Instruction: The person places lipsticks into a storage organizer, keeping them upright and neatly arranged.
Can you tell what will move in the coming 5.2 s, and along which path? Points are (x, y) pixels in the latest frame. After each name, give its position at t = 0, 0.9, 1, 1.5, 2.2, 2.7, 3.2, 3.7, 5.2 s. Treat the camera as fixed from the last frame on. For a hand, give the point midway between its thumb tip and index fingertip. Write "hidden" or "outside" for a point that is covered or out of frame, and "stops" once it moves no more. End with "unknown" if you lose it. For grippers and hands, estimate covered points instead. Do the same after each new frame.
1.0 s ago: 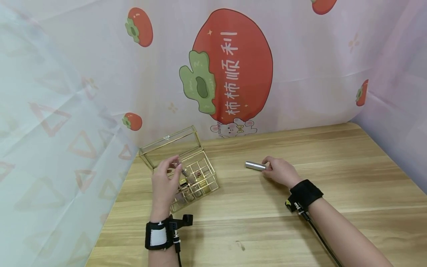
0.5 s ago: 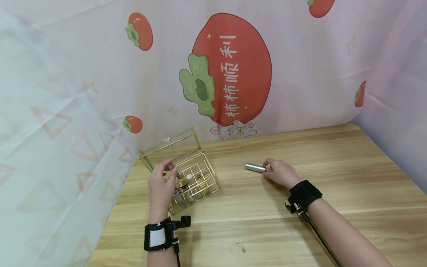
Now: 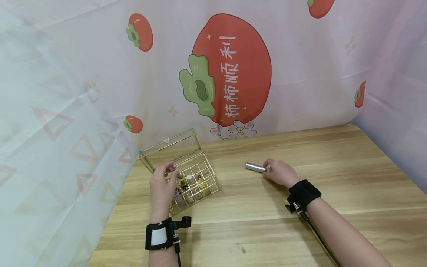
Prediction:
silver lipstick tube: (256, 168) (256, 167) (256, 167) (256, 167) (255, 168) (253, 167) (248, 165) (242, 167) (234, 173)
gold lipstick tube: (168, 178) hidden hidden hidden hidden hidden hidden (167, 193) (167, 193)
left hand: (171, 167) (175, 171) (175, 171) (177, 173) (177, 173) (180, 171) (192, 171) (204, 171) (224, 174)
right hand: (261, 171) (261, 172) (260, 172) (261, 171) (260, 168) (258, 167) (254, 167) (249, 169) (241, 175)

